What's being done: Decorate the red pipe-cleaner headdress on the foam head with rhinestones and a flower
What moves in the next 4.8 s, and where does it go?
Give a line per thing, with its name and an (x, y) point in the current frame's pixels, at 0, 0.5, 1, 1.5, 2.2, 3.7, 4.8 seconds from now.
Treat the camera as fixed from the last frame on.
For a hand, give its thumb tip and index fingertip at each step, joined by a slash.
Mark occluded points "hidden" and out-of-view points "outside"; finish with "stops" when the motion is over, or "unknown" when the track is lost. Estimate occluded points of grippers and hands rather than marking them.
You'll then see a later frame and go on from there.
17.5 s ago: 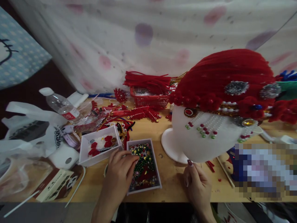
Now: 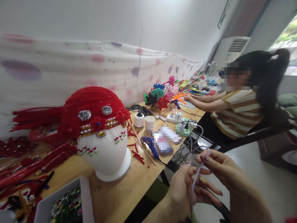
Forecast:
light grey charging cable: (196, 177) (227, 179) (236, 191) (192, 183) (187, 193) (186, 186) (184, 188)
left hand: (198, 166)/(213, 177) outside (185, 213)/(182, 204) (176, 155)/(175, 151) (171, 152)/(171, 147) (173, 151)/(172, 146) (174, 151)/(172, 149)
right hand: (201, 157)/(200, 159) (244, 129)/(247, 139) (275, 123)/(268, 135) (206, 150)/(200, 150) (175, 159)/(174, 167) (179, 156)/(177, 164) (177, 155)/(177, 163)

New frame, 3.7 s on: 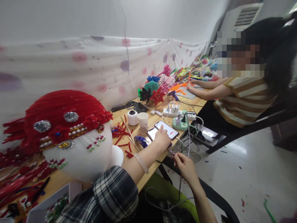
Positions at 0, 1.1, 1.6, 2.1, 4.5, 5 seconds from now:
light grey charging cable: (180, 185) (178, 187) (181, 177) hidden hidden hidden
left hand: (168, 147)/(167, 143) (168, 148)/(166, 146) outside outside (55, 218)/(69, 208) (56, 217)/(66, 212)
right hand: (173, 153)/(172, 161) (172, 152)/(172, 161) (187, 146)/(187, 146) (128, 197)/(121, 209) unknown

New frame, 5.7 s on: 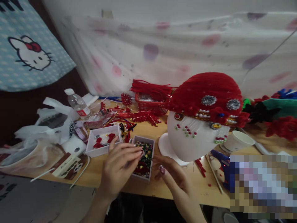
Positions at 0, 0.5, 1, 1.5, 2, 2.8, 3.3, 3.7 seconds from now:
small rhinestone: (142, 152) (148, 167) hidden hidden hidden hidden hidden hidden
left hand: (138, 153)/(141, 155) (143, 169)/(149, 166) (141, 147)/(142, 149) (144, 148)/(144, 152) (143, 146)/(147, 147) (126, 147)/(128, 142) (124, 150)/(127, 147) (119, 150)/(124, 146)
right hand: (161, 167)/(156, 158) (147, 169)/(145, 173) (156, 169)/(154, 173) (163, 172)/(161, 176) (165, 174)/(164, 177) (162, 169)/(156, 164) (147, 157)/(138, 157) (138, 167)/(135, 171)

